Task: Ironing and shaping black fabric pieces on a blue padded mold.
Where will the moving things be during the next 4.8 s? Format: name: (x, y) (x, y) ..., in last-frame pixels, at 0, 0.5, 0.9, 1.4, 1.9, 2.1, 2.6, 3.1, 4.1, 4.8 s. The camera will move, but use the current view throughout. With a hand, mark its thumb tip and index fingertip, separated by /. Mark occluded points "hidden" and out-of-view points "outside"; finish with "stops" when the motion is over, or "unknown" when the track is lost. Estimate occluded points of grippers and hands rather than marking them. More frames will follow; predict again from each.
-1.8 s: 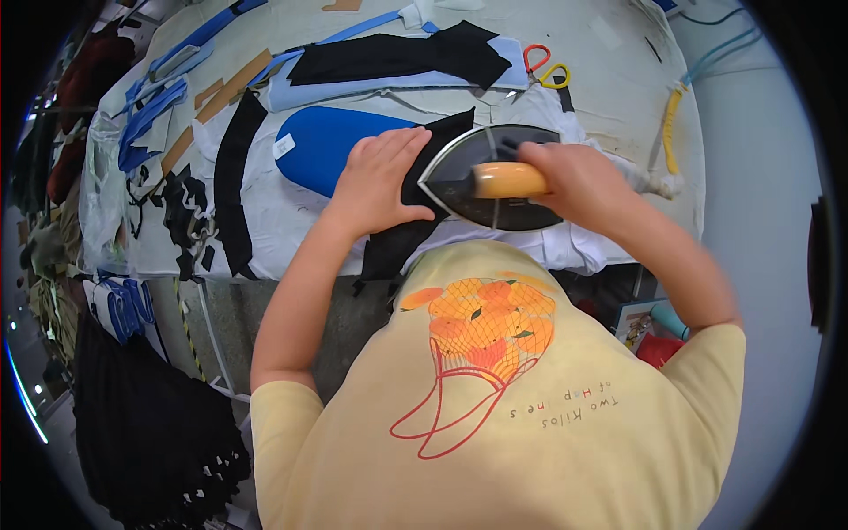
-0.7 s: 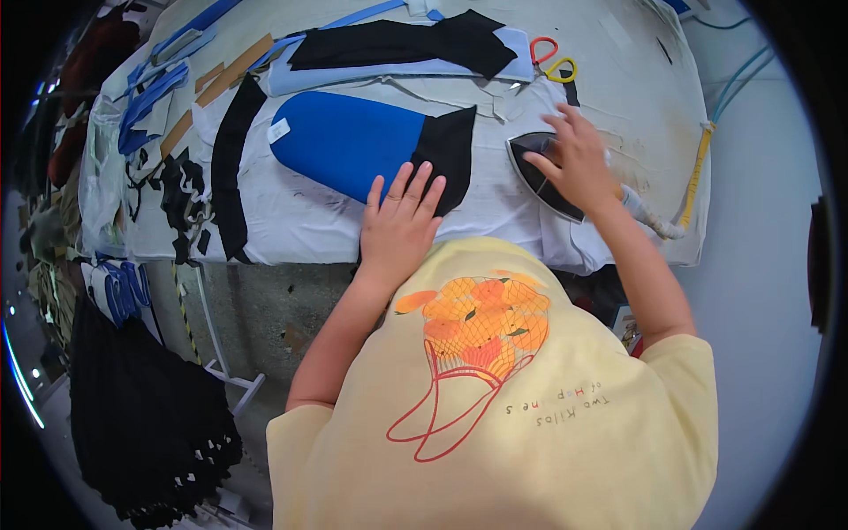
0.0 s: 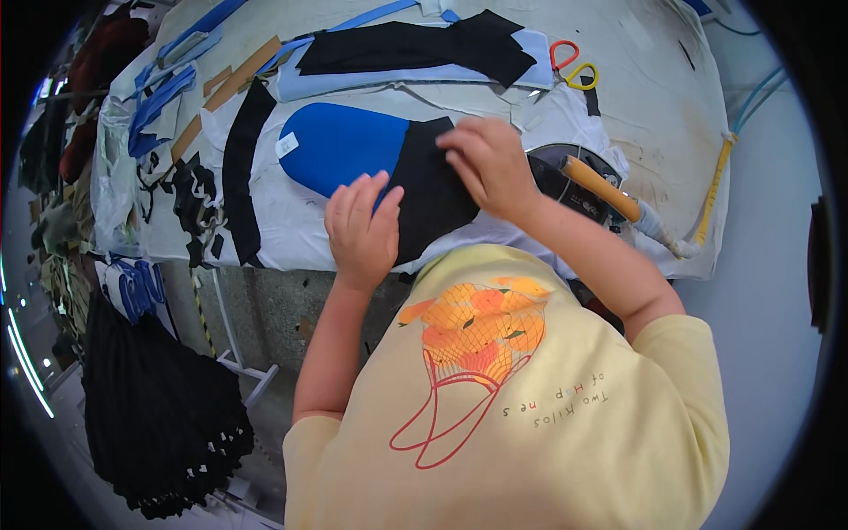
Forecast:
steam iron with wooden handle: (583, 185) (583, 185) (583, 185) (583, 185) (583, 185) (583, 185) (583, 185) (583, 185) (482, 193) (571, 177)
black fabric piece: (427, 188) (461, 176) (448, 174) (453, 181) (471, 196) (456, 187) (448, 172) (454, 174) (399, 210) (399, 210)
left hand: (399, 209)/(401, 184) (444, 209)/(450, 172) (430, 230)/(439, 200) (427, 234)/(419, 203) (448, 235)/(445, 228) (428, 228)/(428, 220) (436, 230)/(453, 206) (416, 231)/(435, 203) (398, 208)/(401, 156) (384, 222)/(368, 218)
right hand: (447, 163)/(440, 138) (487, 220)/(474, 184) (479, 219)/(464, 178) (469, 188)/(465, 154) (476, 160)/(482, 146) (459, 139)/(464, 127) (466, 156)/(463, 136) (487, 198)/(480, 152) (511, 198)/(485, 184) (584, 178)/(582, 152)

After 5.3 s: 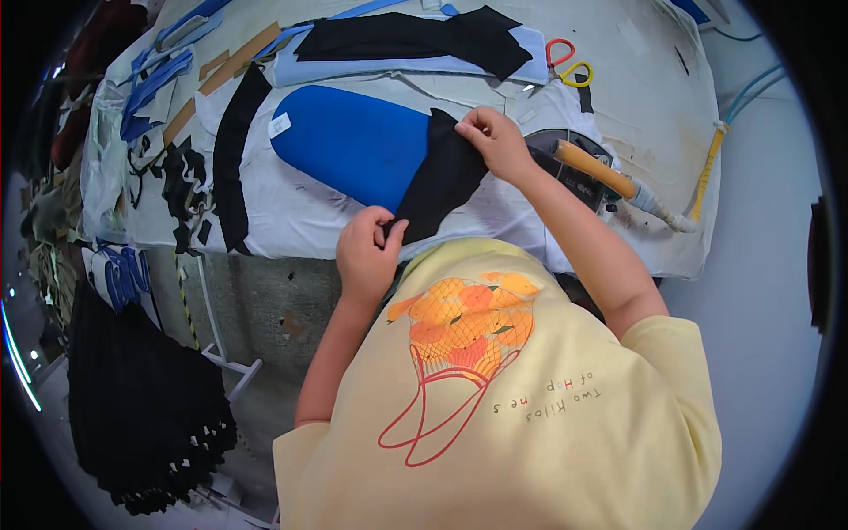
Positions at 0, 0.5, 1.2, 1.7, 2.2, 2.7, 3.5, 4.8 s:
steam iron with wooden handle: (578, 167) (578, 167) (578, 167) (563, 169) (454, 193) (530, 170) (588, 178) (588, 178)
black fabric piece: (440, 175) (450, 159) (434, 155) (430, 163) (398, 185) (398, 185) (435, 159) (297, 223)
left hand: (405, 223)/(390, 216) (426, 223)/(416, 218) (410, 210)/(418, 188) (399, 208)/(409, 179) (381, 190)/(384, 147) (298, 227)/(283, 212) (404, 207)/(412, 193) (166, 304)/(165, 299)
right hand: (456, 128)/(465, 129) (459, 199)/(448, 162) (464, 230)/(438, 201) (568, 170)/(577, 148) (482, 199)/(463, 191) (558, 173)/(544, 146) (469, 130)/(477, 135) (450, 154)/(447, 145)

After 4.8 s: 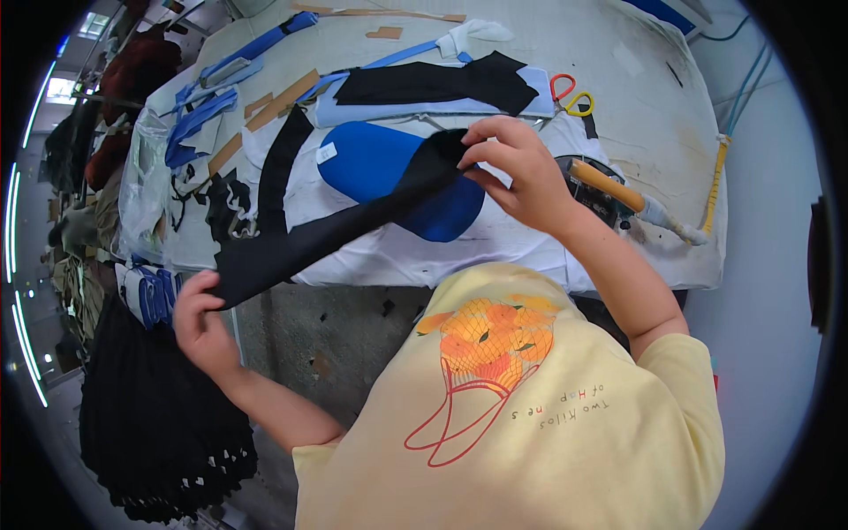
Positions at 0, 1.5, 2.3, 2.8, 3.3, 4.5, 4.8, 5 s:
black fabric piece: (351, 225) (346, 300) (361, 304) (361, 282) (325, 286) (418, 188) stops
left hand: (214, 302)/(215, 296) (368, 302)/(332, 253) (370, 272)/(350, 238) (374, 238)/(360, 227) (289, 253)/(293, 241) (411, 195)/(418, 175) (403, 208)/(413, 175) (398, 213)/(413, 177)
right hand: (474, 176)/(470, 167) (398, 302)/(403, 232) (406, 270)/(402, 246) (403, 254)/(402, 230) (360, 277)/(352, 260) (451, 213)/(436, 198) (449, 230)/(429, 198) (452, 239)/(433, 200)

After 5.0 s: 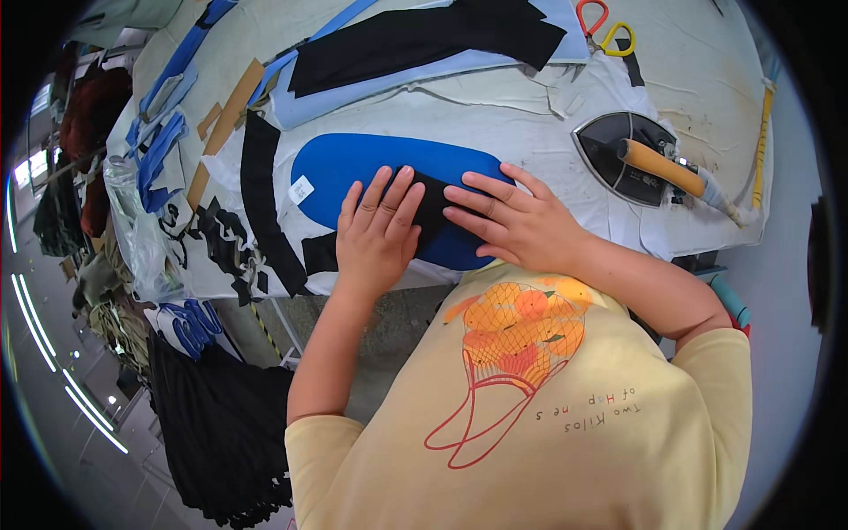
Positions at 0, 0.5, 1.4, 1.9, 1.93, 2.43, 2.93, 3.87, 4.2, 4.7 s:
steam iron with wooden handle: (633, 156) (633, 156) (516, 201) (446, 200) (459, 198) (606, 170) (624, 183) stops
black fabric piece: (427, 205) (425, 207) (419, 212) (391, 234) (391, 234) (407, 202) (410, 214) (421, 207) (409, 215) (425, 213)
left hand: (410, 224)/(419, 183) (413, 221)/(424, 178) (415, 217)/(418, 175) (354, 241)/(334, 220) (352, 246)/(333, 225) (365, 245)/(346, 221) (376, 266)/(364, 236) (408, 236)/(398, 231) (416, 239)/(405, 236) (428, 232)/(419, 231)
right hand: (482, 252)/(451, 212) (519, 236)/(496, 189) (564, 195)/(535, 168) (473, 170)/(445, 142) (488, 170)/(461, 139) (607, 161)/(613, 129) (455, 134)/(458, 124) (454, 198)/(447, 190) (452, 219)/(445, 212) (463, 222)/(461, 215)

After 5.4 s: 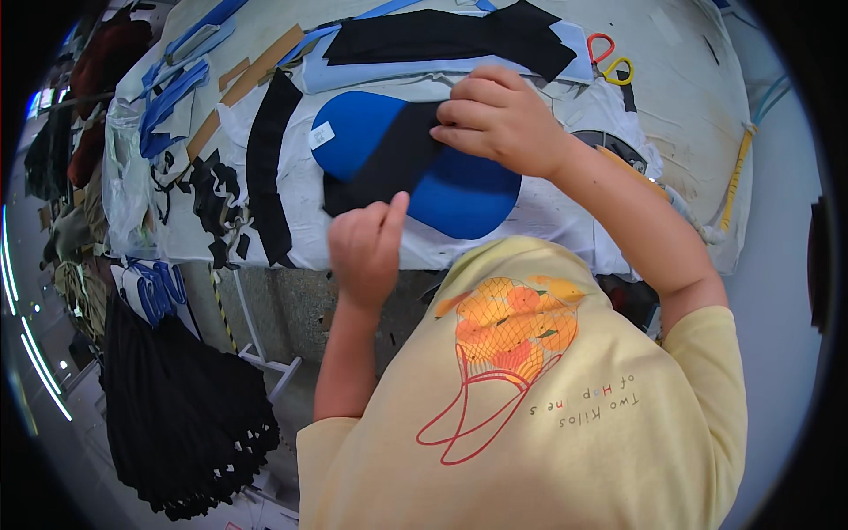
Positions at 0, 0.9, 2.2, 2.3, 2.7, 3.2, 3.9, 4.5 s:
steam iron with wooden handle: (613, 159) (613, 159) (597, 169) (596, 168) (528, 136) (492, 152) (609, 170) (609, 170)
black fabric piece: (395, 159) (419, 140) (429, 137) (429, 136) (420, 140) (410, 171) (411, 168) (432, 147)
left hand: (384, 219)/(400, 197) (432, 182)/(443, 156) (433, 176)/(446, 156) (433, 176)/(445, 155) (430, 183)/(436, 162) (374, 200)/(374, 183) (389, 225)/(370, 217) (413, 219)/(401, 197)
right hand: (463, 136)/(437, 133) (495, 149)/(457, 133) (606, 182)/(614, 155) (604, 183)/(614, 160) (565, 144)/(551, 108) (523, 137)/(504, 110) (484, 118)/(499, 105) (508, 73)/(515, 80)

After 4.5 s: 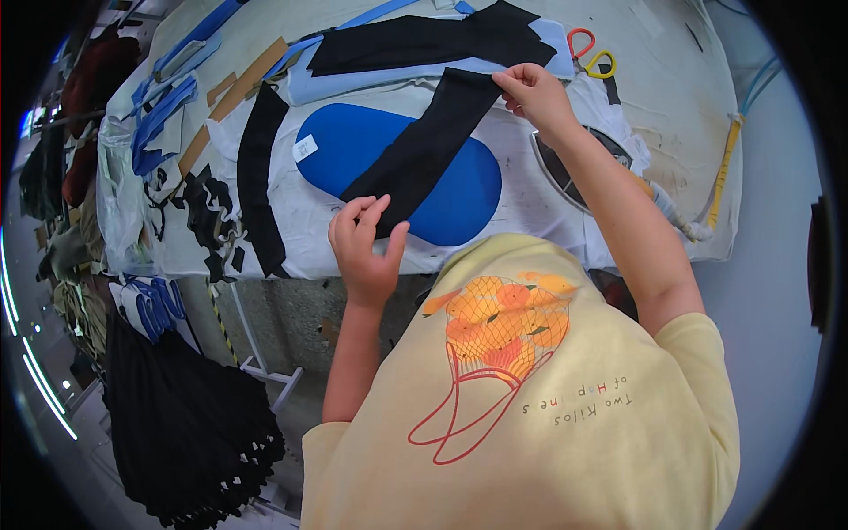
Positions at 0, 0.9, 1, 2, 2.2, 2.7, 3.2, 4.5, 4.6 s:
black fabric piece: (419, 152) (411, 152) (412, 153) (415, 146) (418, 143) (393, 154) (415, 151) (416, 140) (409, 141)
left hand: (403, 224)/(391, 203) (389, 226)/(377, 222) (391, 227)/(377, 223) (415, 205)/(400, 193) (409, 203)/(400, 197) (352, 224)/(351, 212) (405, 220)/(410, 199) (407, 191)/(421, 170) (408, 190)/(421, 170)
right hand: (490, 74)/(499, 81) (468, 77)/(474, 91) (470, 74)/(473, 88) (478, 66)/(481, 82) (489, 65)/(487, 83) (458, 82)/(458, 87) (463, 120)/(467, 106) (452, 128)/(460, 120) (453, 161)/(448, 138)

